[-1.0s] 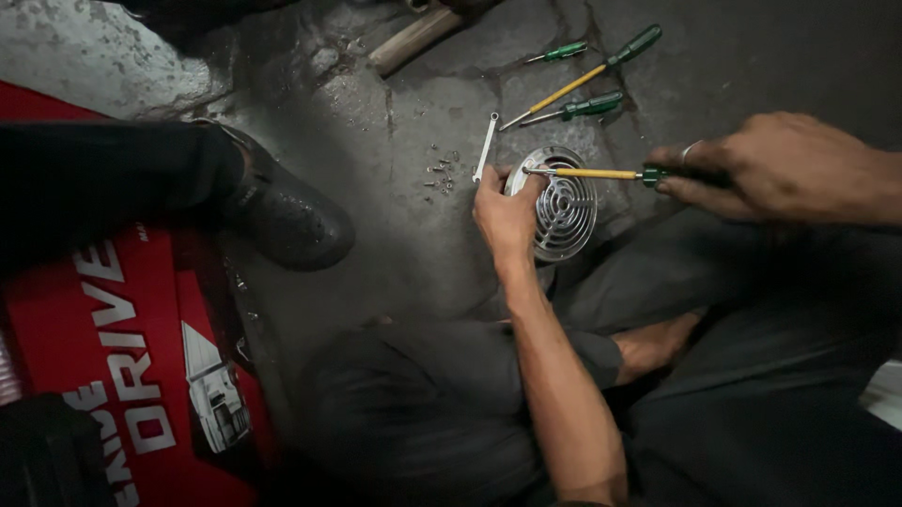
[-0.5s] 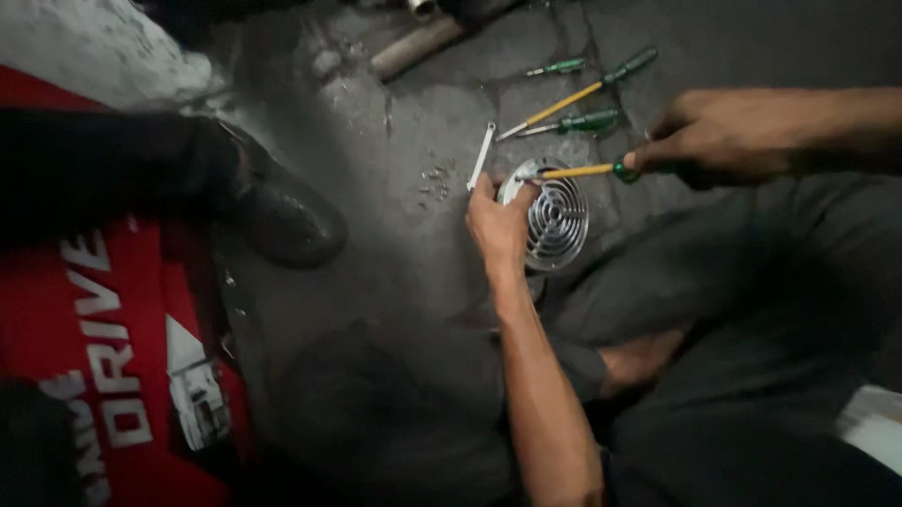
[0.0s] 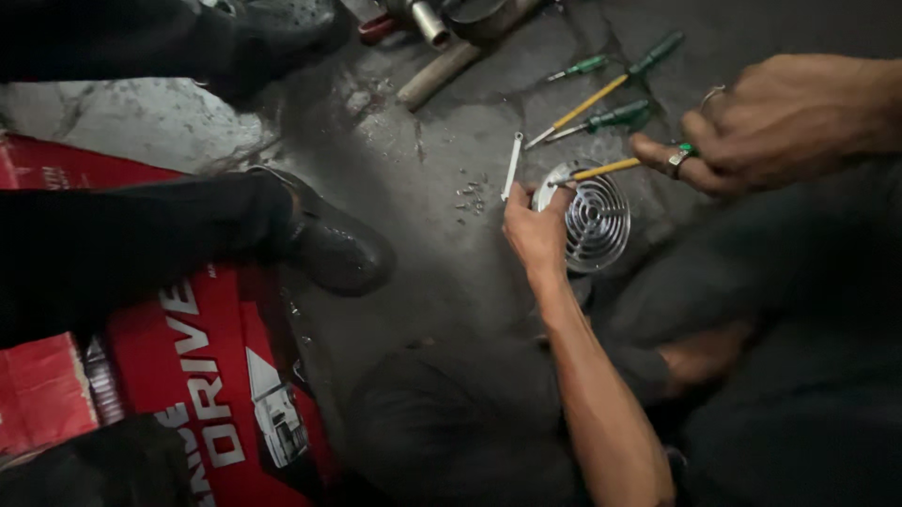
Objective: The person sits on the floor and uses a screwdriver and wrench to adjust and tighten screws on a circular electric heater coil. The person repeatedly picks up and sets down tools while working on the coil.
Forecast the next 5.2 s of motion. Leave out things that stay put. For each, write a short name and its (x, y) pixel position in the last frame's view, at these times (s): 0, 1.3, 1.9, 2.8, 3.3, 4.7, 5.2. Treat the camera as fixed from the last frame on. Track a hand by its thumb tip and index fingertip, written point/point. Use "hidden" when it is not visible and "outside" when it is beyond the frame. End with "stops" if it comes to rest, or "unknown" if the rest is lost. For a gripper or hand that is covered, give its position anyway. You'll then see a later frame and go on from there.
screwdriver with yellow shaft and green handle: (630, 162) (612, 157) (592, 146) (636, 121) (620, 152) (623, 136) (617, 126)
round chrome coil with metal bracket: (589, 221) (567, 223) (559, 223) (591, 184) (574, 198) stops
left hand: (542, 178)/(514, 184) (549, 181)/(524, 190) (537, 170)/(509, 178) (569, 142)/(546, 151) (545, 161)/(520, 167) (550, 154)/(528, 161) (551, 153)/(532, 161)
right hand: (564, 196)/(544, 189) (638, 145)/(654, 126) (653, 150)/(608, 122) (676, 102)/(671, 93) (673, 168)/(621, 144) (676, 146)/(636, 109) (669, 127)/(653, 95)

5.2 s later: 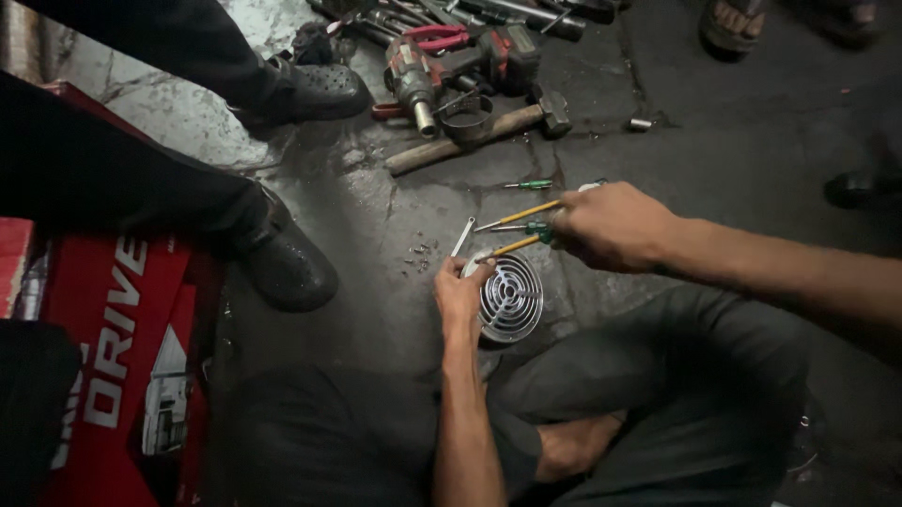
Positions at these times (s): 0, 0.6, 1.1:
screwdriver with yellow shaft and green handle: (530, 241) (533, 223) (521, 237)
right hand: (562, 249)/(557, 228) (556, 221)/(562, 210) (538, 220)/(542, 204)

